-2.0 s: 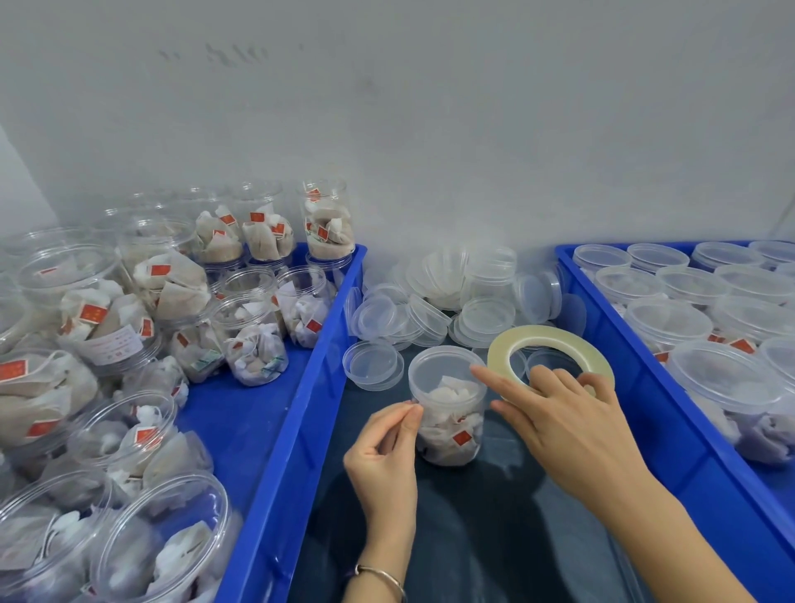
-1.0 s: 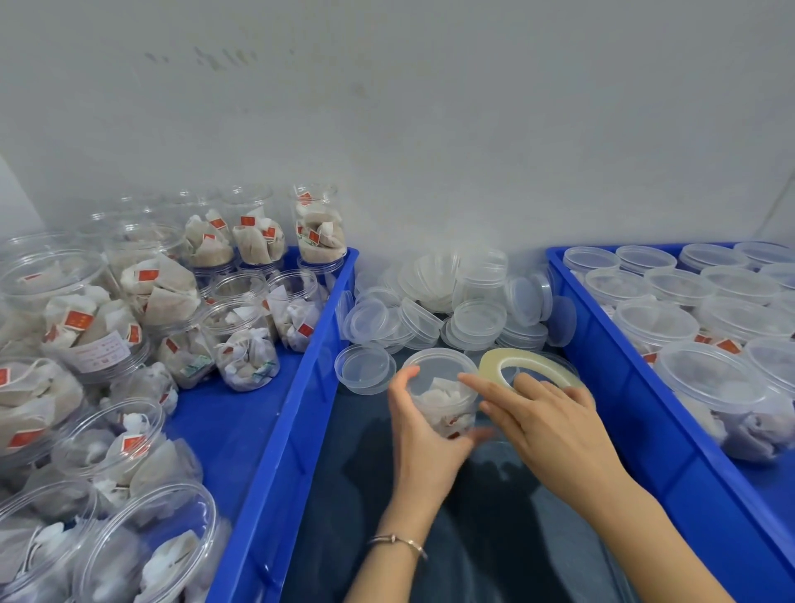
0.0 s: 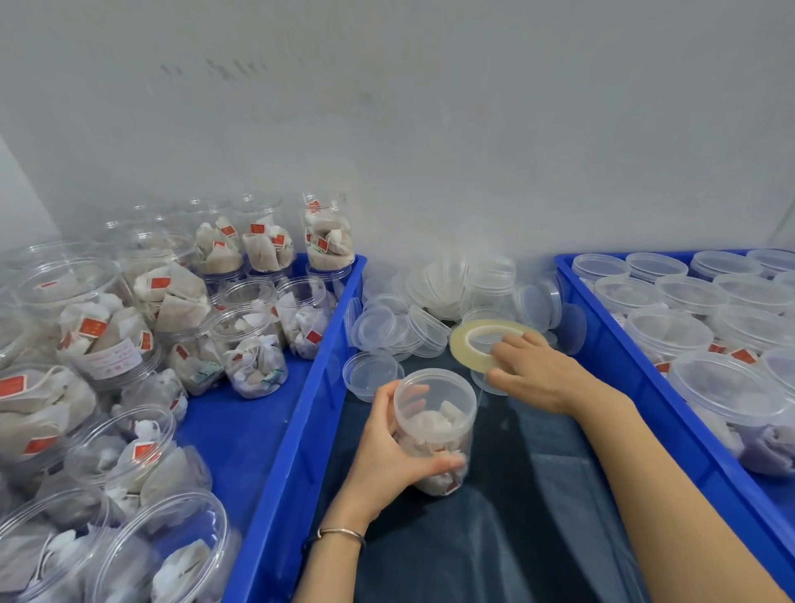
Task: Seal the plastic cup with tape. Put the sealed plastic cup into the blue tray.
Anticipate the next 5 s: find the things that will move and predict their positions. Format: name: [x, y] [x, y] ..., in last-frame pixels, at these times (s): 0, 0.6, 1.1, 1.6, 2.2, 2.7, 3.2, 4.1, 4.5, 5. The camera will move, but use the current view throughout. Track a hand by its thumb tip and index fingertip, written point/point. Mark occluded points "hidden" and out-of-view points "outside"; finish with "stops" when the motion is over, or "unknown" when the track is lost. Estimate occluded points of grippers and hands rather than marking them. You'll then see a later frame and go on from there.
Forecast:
roll of clear tape: [497, 347] [471, 368] [492, 371] [504, 364] [480, 357] [486, 352] [513, 358] [501, 382] [499, 403] [499, 403]
lidded plastic cup of tea bags: [435, 430] [435, 434] [430, 417] [422, 420] [424, 417] [427, 419] [428, 413] [413, 382] [512, 344] [718, 373]
left hand: [461, 471]/[422, 393] [452, 475]/[417, 384] [483, 460]/[401, 377] [454, 433]/[412, 372] [446, 438]/[411, 341] [466, 378]/[446, 350] [469, 371]/[451, 346] [444, 363]/[431, 341] [553, 336]/[537, 305] outside/[789, 376]
right hand: [488, 371]/[499, 375] [462, 383]/[479, 396] [471, 388]/[489, 399] [499, 395]/[520, 395] [469, 378]/[483, 380] [469, 376]/[484, 379] [481, 378]/[500, 387] [468, 402]/[483, 399] [507, 371]/[540, 274] unknown

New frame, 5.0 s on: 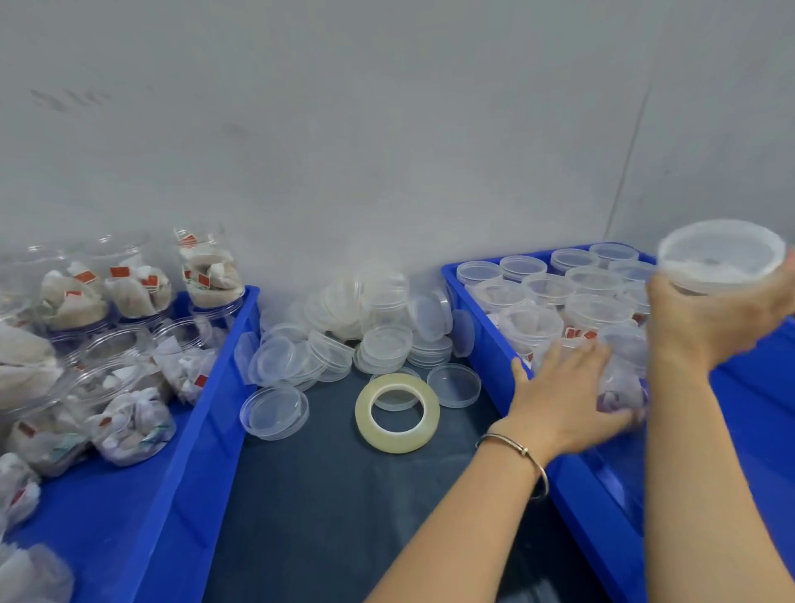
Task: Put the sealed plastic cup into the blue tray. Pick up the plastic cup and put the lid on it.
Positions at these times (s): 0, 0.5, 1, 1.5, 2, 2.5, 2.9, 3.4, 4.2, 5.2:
lidded plastic cup of tea bags: [598, 359] [685, 354] [672, 351] hidden hidden hidden hidden hidden [630, 366] [630, 366]
clear plastic cup of tea bags: [122, 414] [122, 414] [122, 414] [122, 414] [111, 411] [122, 387] [305, 399] [374, 457] stops
round translucent plastic lid: [453, 385] [453, 385] [453, 385] [453, 385] [453, 385] [453, 385] [439, 382] [440, 364] [356, 425] [356, 424]
left hand: [624, 398]/[608, 351] [584, 398]/[594, 369] [581, 391]/[569, 353] [231, 384]/[226, 359] [155, 403]/[107, 372] [160, 363]/[144, 361] [334, 393]/[311, 404] [411, 463]/[355, 425] [401, 450]/[364, 392] [388, 445]/[348, 395]

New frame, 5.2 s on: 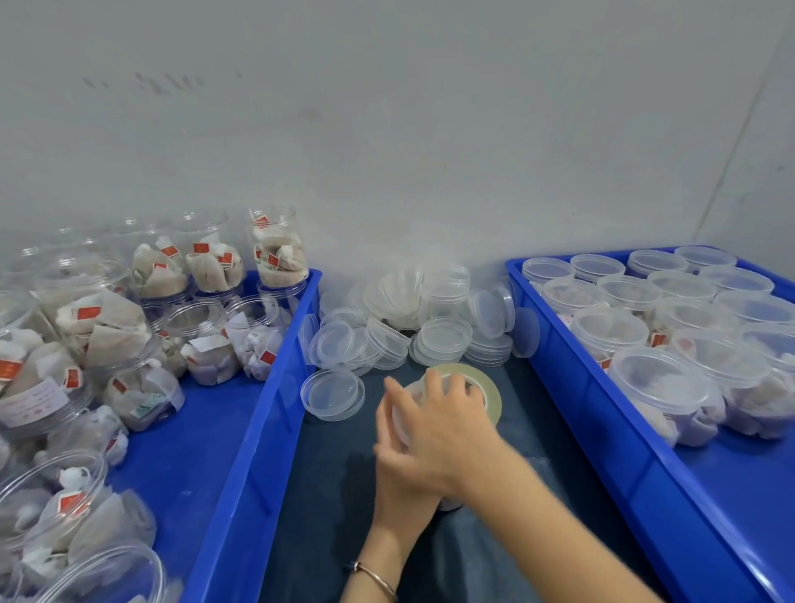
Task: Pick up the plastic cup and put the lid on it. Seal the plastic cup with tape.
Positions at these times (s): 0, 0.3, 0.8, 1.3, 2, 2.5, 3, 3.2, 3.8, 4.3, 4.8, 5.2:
roll of clear tape: [462, 395] [462, 395] [462, 395] [462, 395] [464, 401] [453, 373] [468, 385] [475, 383] [470, 383] [471, 382] [471, 384] [491, 355]
clear plastic cup of tea bags: [432, 448] [432, 446] [429, 449] [411, 444] [406, 437] [417, 445] stops
round translucent plastic lid: [425, 414] [425, 419] [423, 417] [407, 418] [402, 409] [411, 408] stops
left hand: [449, 439]/[413, 384] [480, 463]/[414, 379] [410, 404]/[455, 406] [446, 465]/[386, 390] [450, 454]/[387, 383] [449, 367]/[430, 326] [442, 379]/[444, 366] [441, 377]/[443, 370] [446, 379]/[451, 369] [447, 375]/[457, 382] [453, 383]/[452, 375] [410, 343]/[418, 348]
right hand: [388, 432]/[392, 383] [392, 431]/[396, 376] [398, 442]/[389, 397] [454, 419]/[445, 380] [468, 383]/[469, 416] [465, 398]/[454, 383] [471, 402]/[465, 393] [469, 405]/[467, 399] [475, 401]/[470, 398] [478, 395]/[473, 390] [474, 401]/[470, 398] [479, 384]/[471, 328]

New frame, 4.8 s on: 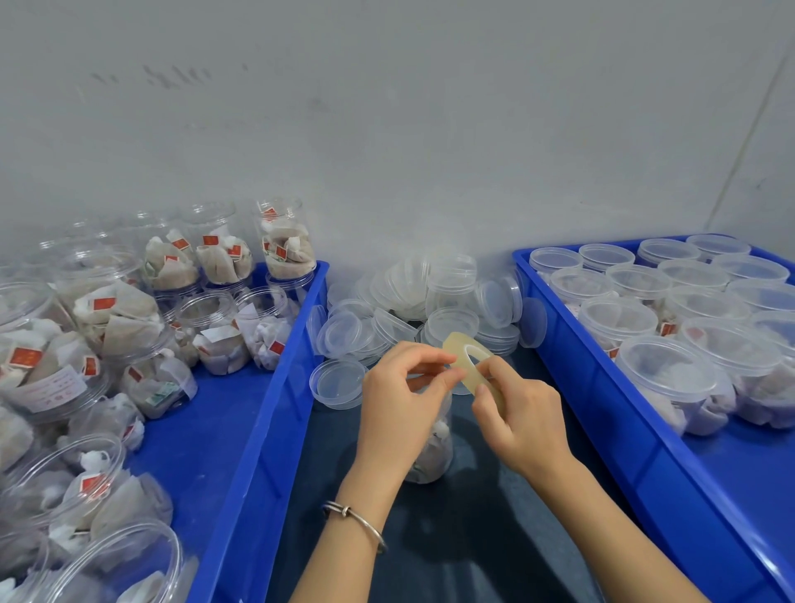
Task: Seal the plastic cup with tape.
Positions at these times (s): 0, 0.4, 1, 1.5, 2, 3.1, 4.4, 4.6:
roll of clear tape: [477, 372] [497, 343] [522, 384] [509, 380] [500, 379] [496, 352] [459, 349] [457, 348]
clear plastic cup of tea bags: [425, 431] [425, 431] [425, 431] [417, 420] [416, 416] [414, 429] [401, 429] [403, 422]
round translucent plastic lid: [422, 392] [422, 392] [422, 392] [413, 392] [412, 387] [411, 400] [394, 391] [395, 388]
left hand: [459, 371]/[458, 362] [415, 330]/[423, 335] [389, 439]/[380, 444] [385, 426]/[373, 435] [380, 410]/[383, 382] [431, 461]/[392, 402] [436, 397]/[423, 372] [444, 381]/[426, 370]
right hand: [479, 388]/[476, 386] [485, 371]/[477, 317] [482, 411]/[461, 372] [471, 401]/[453, 383] [474, 406]/[438, 370] [475, 375]/[488, 377] [444, 381]/[469, 377] [441, 379]/[463, 378]

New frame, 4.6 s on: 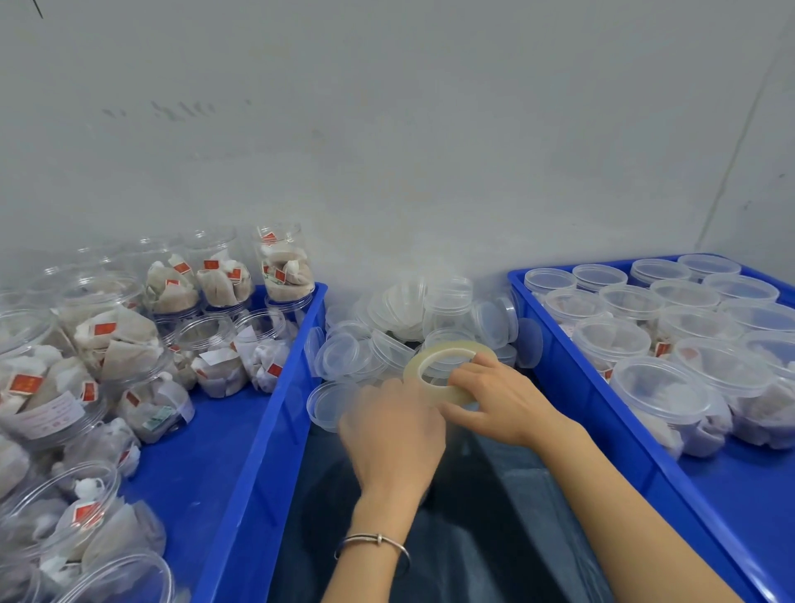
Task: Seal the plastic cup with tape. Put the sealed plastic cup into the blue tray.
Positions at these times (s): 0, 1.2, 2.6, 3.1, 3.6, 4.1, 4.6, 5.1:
roll of clear tape: [452, 372] [478, 372] [483, 423] stops
clear plastic cup of tea bags: [397, 448] [399, 432] [434, 375] [674, 391] outside outside outside hidden
round translucent plastic lid: [390, 414] [400, 396] [431, 362] [678, 372] outside outside outside hidden
left hand: [440, 404]/[422, 393] [434, 388]/[428, 385] [462, 367]/[455, 344] [777, 348]/outside [664, 417]/[672, 363] [683, 416]/[670, 363] [663, 388]/[629, 344] [378, 359]/[378, 331]
right hand: [437, 402]/[459, 401] [439, 390]/[463, 398] [402, 427]/[426, 342] unknown

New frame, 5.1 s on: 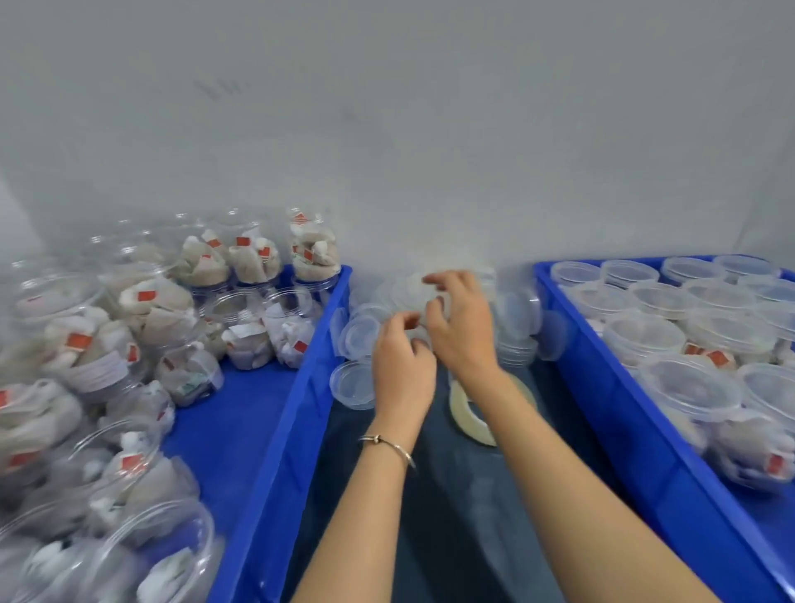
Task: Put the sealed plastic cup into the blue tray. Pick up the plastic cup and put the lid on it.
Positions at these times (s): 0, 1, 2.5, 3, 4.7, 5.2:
clear plastic cup of tea bags: [114, 472] [96, 477] [455, 426] hidden hidden [447, 422]
round translucent plastic lid: [476, 382] [476, 382] [504, 339] [451, 390] [447, 392] [446, 396]
left hand: [404, 340]/[405, 313] [154, 463]/[152, 444] [492, 444]/[424, 361] unknown
right hand: [431, 306]/[418, 287] [217, 435]/[171, 399] [512, 324]/[501, 330] [415, 396]/[434, 356] [410, 404]/[418, 368] [494, 391]/[499, 363]

